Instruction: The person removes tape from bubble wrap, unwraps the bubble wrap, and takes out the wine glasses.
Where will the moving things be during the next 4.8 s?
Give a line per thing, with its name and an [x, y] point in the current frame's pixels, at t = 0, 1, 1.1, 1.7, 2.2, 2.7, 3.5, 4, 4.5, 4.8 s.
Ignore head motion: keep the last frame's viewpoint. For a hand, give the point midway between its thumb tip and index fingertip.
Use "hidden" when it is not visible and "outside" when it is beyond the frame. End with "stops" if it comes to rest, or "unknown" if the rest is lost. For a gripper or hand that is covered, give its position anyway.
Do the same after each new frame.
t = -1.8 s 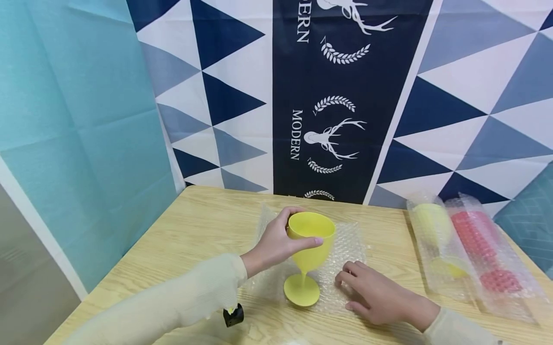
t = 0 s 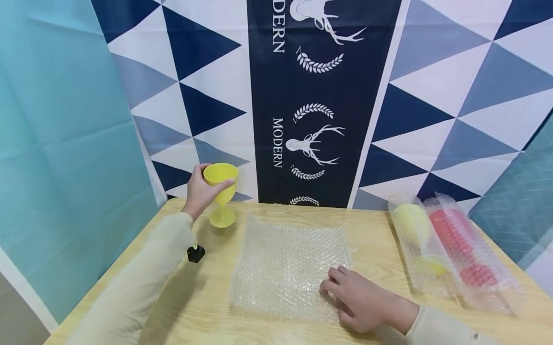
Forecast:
yellow plastic wine glass: [222, 192] [203, 197] stops
left hand: [230, 172] [207, 177] [206, 179] [221, 215] [246, 215] [284, 224] [295, 279] [283, 293] [269, 292] [265, 290]

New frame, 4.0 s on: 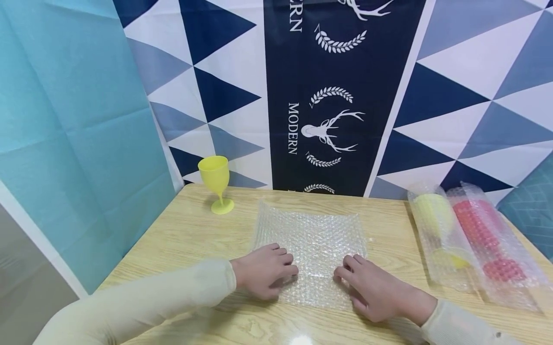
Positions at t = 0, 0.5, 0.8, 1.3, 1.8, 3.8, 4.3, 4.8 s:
left hand: [296, 282] [282, 280] stops
right hand: [353, 288] [352, 288] [352, 289] [352, 290] [364, 294] unknown

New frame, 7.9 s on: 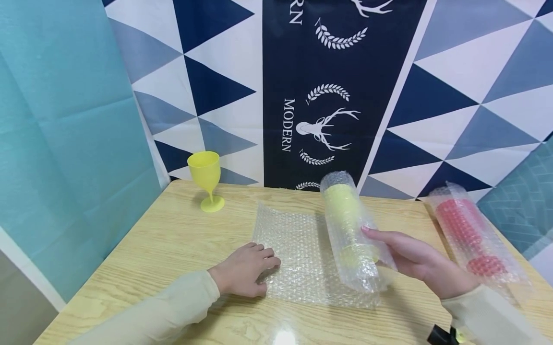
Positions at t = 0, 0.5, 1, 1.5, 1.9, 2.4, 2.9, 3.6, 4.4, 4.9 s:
bubble-wrapped yellow wine glass: hidden [333, 243] [317, 244] [312, 246] [310, 245] [315, 247] [318, 249] [315, 250] stops
left hand: [281, 276] [281, 275] [282, 275] [281, 275] [280, 275] [279, 274] [300, 251] [322, 249] stops

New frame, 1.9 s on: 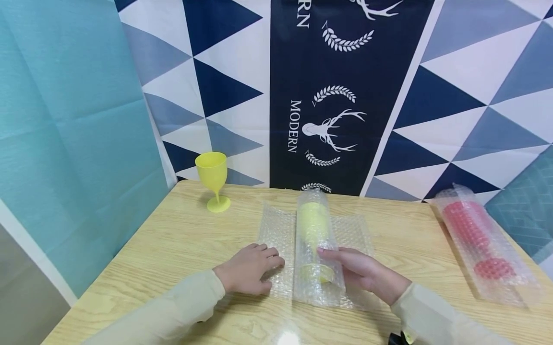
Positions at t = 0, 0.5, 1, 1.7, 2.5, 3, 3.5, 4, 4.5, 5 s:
left hand: [286, 275] [285, 274] [305, 250] [328, 249] stops
right hand: [324, 253] [328, 254] [332, 254] [332, 256] [345, 234] [340, 215] [334, 207] [328, 203] [325, 202] [323, 206]

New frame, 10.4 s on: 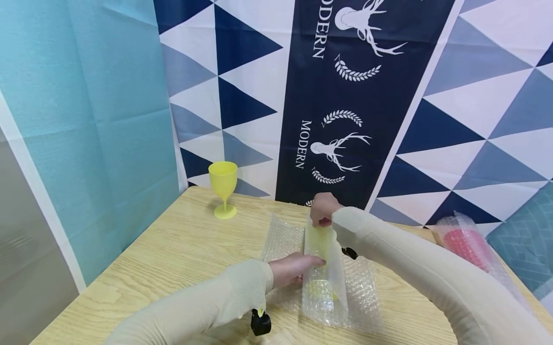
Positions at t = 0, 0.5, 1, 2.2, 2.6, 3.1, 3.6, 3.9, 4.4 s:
small piece of clear tape: hidden hidden hidden hidden hidden hidden hidden [332, 210] [334, 255]
right hand: [327, 221] [330, 217] [333, 216] [343, 216] [340, 214] [335, 209] [343, 209] [349, 216] [345, 255]

